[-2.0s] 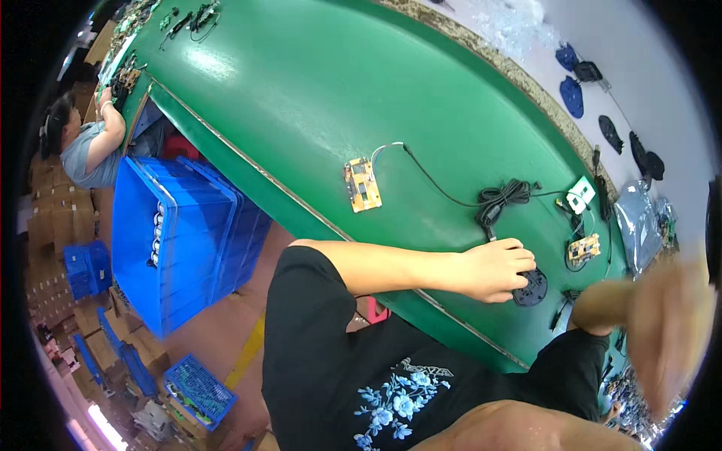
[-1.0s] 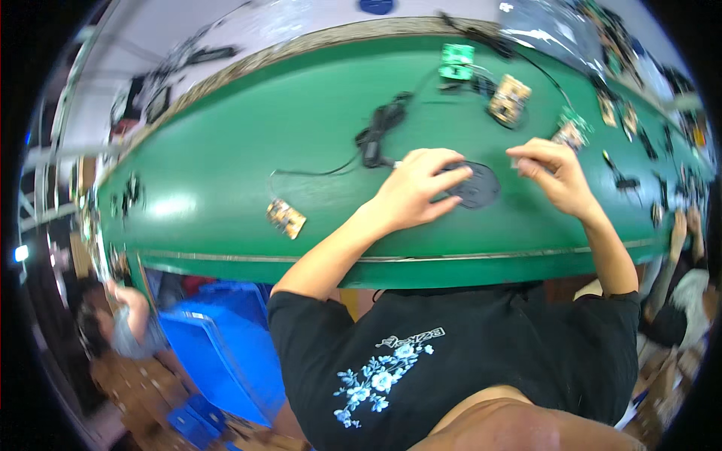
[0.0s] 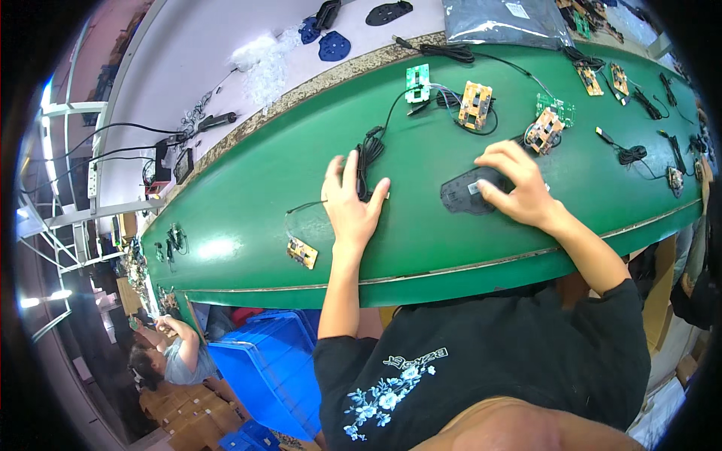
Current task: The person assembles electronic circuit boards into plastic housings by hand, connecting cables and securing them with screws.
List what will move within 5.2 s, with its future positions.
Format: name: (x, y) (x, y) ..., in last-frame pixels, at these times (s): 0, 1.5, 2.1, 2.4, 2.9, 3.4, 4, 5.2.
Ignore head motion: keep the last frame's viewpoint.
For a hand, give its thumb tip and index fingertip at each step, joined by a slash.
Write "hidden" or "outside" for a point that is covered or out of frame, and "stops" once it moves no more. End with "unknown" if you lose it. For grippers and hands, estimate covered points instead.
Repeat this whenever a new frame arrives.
black plastic mouse base: (472, 192) (504, 189) stops
orange circuit board with black cable: (301, 253) (265, 193) (225, 218) stops
orange circuit board with black cable: (475, 106) (475, 106) (475, 106) (475, 106) (283, 189) stops
orange circuit board with scroll wheel and cable: (545, 131) (545, 131) (472, 117) (308, 138) stops
green and orange circuit board with cable: (555, 108) (555, 108) (470, 92) (406, 87) (565, 55) (534, 98) (514, 162) (512, 174)
small clear plastic lens: (474, 188) (495, 181) (495, 181) (495, 181) (495, 181) (495, 181) hidden hidden
left hand: (379, 180)/(343, 152) (261, 202)/(251, 197) (235, 214)/(223, 216) (362, 148)/(337, 125) (320, 138)/(298, 116) (499, 115)/(499, 112) (464, 186)/(464, 179) (478, 196)/(481, 188)
right hand: (484, 181)/(482, 159) (378, 142)/(375, 118) (483, 114)/(467, 96) (425, 98)/(409, 77) (562, 79)/(574, 83) (513, 117)/(551, 111) (502, 176)/(497, 159) (498, 178)/(496, 154)

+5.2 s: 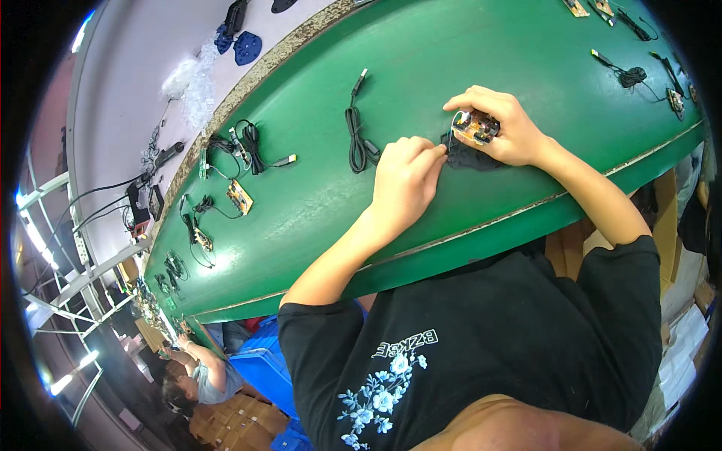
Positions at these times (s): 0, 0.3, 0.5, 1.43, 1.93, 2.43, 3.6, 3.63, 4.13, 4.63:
black plastic mouse base: (472, 154) (472, 154) (472, 154) (472, 154) (472, 154) (472, 154) (509, 162) (510, 162) (497, 165) (372, 177)
green and orange circuit board with cable: (475, 126) (478, 125) (478, 126) (481, 127) (489, 128) (469, 123) (498, 153) (497, 155) (495, 158) (362, 177)
left hand: (441, 160)/(442, 150) (439, 155)/(439, 149) (438, 160)/(440, 150) (450, 150)/(443, 144) (454, 149)/(450, 142) (464, 152)/(466, 140) (474, 156)/(482, 132) (476, 157)/(483, 132) (479, 159)/(487, 130) (394, 175)/(380, 141)
right hand: (459, 135)/(450, 107) (461, 134)/(452, 105) (460, 135)/(451, 107) (465, 131)/(457, 108) (466, 125)/(469, 111) (473, 112)/(469, 105) (509, 167)/(502, 147) (509, 168)/(503, 148) (518, 164)/(507, 148) (409, 165)/(387, 148)

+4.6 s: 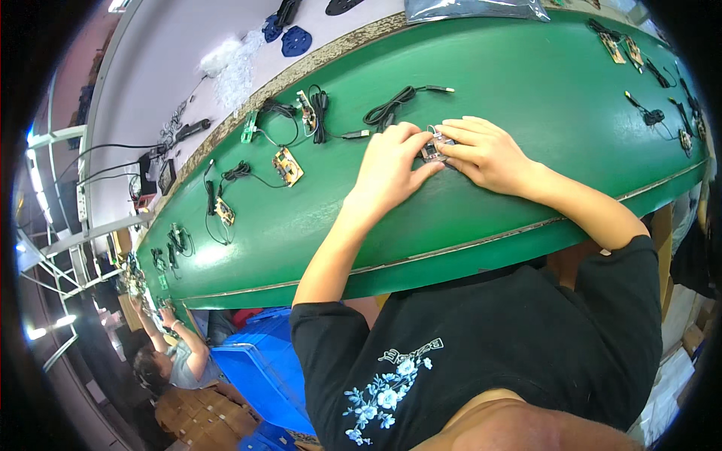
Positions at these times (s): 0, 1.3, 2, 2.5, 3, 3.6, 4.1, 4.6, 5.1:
black plastic mouse base: (440, 151) (461, 154) (456, 154) (636, 127) (662, 147) stops
black plastic mouse base: (343, 6) (343, 6) (343, 6) (343, 6) (356, 1) (425, 95) stops
green and orange circuit board with cable: (437, 147) (449, 145) (445, 142) (634, 125) (662, 144) stops
left hand: (439, 166)/(431, 136) (440, 163)/(434, 137) (440, 163)/(431, 135) (377, 169)/(366, 147) (393, 172)/(387, 150) (394, 184)/(385, 163) (393, 185)/(388, 166) (383, 186)/(378, 165) (380, 189)/(367, 159)
right hand: (451, 160)/(436, 142) (463, 133)/(456, 117) (471, 142)/(454, 117) (632, 130)/(628, 99) outside (390, 79)/(373, 58) (259, 77)/(257, 76) (264, 84)/(245, 75) (243, 86)/(245, 87)

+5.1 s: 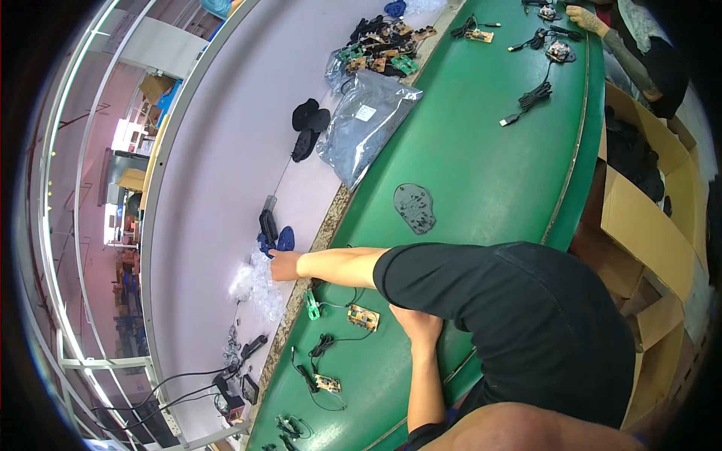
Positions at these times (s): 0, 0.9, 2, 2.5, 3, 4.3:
black plastic mouse base: (414, 209) (423, 209) (400, 233) (474, 269) (448, 268) (452, 248)
orange circuit board with black cable: (363, 318) (363, 318) (363, 318) (363, 318) (363, 318) (313, 327)
orange circuit board with scroll wheel and cable: (349, 265) (349, 265) (349, 265) (349, 265) (349, 265) (329, 200)
small clear plastic lens: hidden hidden (421, 209) (435, 234) (454, 262) (452, 242)
left hand: (439, 291)/(415, 277) (414, 215)/(418, 187) (428, 259)/(395, 240) (463, 284)/(445, 260) (446, 285)/(417, 262) (329, 293)/(316, 293)
right hand: (282, 275)/(284, 275) (471, 190)/(469, 187) (421, 213)/(419, 209) (437, 238)/(434, 232) (453, 261)/(450, 255) (339, 209)/(342, 171)

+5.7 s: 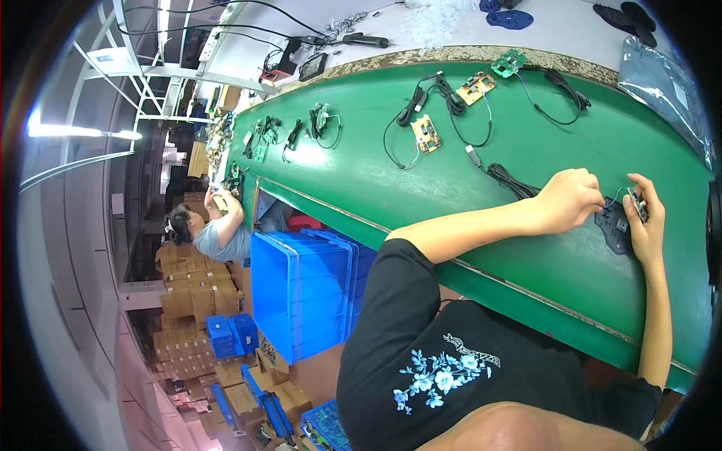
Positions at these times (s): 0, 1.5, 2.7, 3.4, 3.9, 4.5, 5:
black plastic mouse base: (615, 225) (615, 225) (615, 225) (622, 240) (626, 244) stops
orange circuit board with scroll wheel and cable: (639, 205) (640, 206) (633, 218) (629, 227) (634, 227) (637, 230) (636, 233)
left hand: (596, 210)/(598, 205) (603, 202)/(610, 199) (607, 210)/(619, 202) (614, 238)/(623, 211) (615, 238)/(623, 212) (615, 236)/(620, 216) (615, 237)/(620, 218)
right hand: (626, 196)/(629, 177) (622, 196)/(631, 184) (629, 234)/(632, 216) (631, 252)/(633, 223) (640, 250)/(645, 227) stops

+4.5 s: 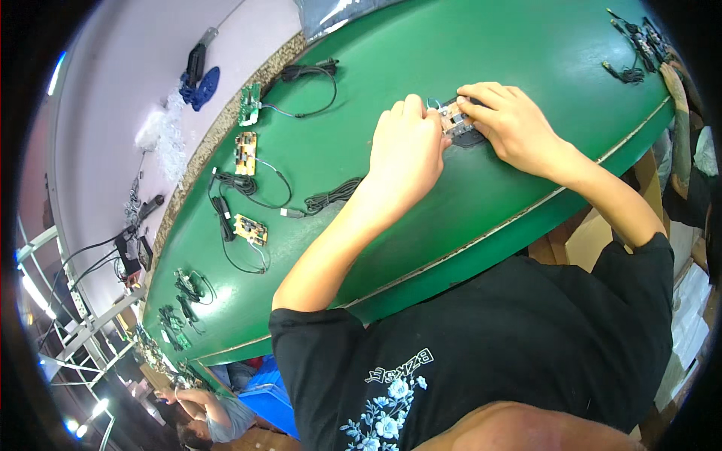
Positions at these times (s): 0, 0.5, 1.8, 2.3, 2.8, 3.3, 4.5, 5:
black plastic mouse base: (467, 127) (472, 132) (473, 128) (473, 124) (479, 118) (598, 78) hidden (552, 133)
orange circuit board with scroll wheel and cable: (455, 120) (455, 117) (458, 118) (460, 113) (468, 109) (596, 77) hidden (548, 129)
left hand: (446, 140)/(434, 122) (447, 140)/(435, 122) (453, 142)/(435, 117) (454, 138)/(435, 111) (457, 139)/(442, 107) (305, 211)/(274, 190) (382, 221)/(379, 199) (358, 206)/(343, 174)
right hand: (477, 119)/(464, 104) (475, 118)/(461, 101) (472, 111)/(475, 100) (474, 110)/(471, 91) (483, 131)/(468, 91) (583, 53)/(571, 26) (201, 127)/(193, 129) (288, 122)/(285, 118)

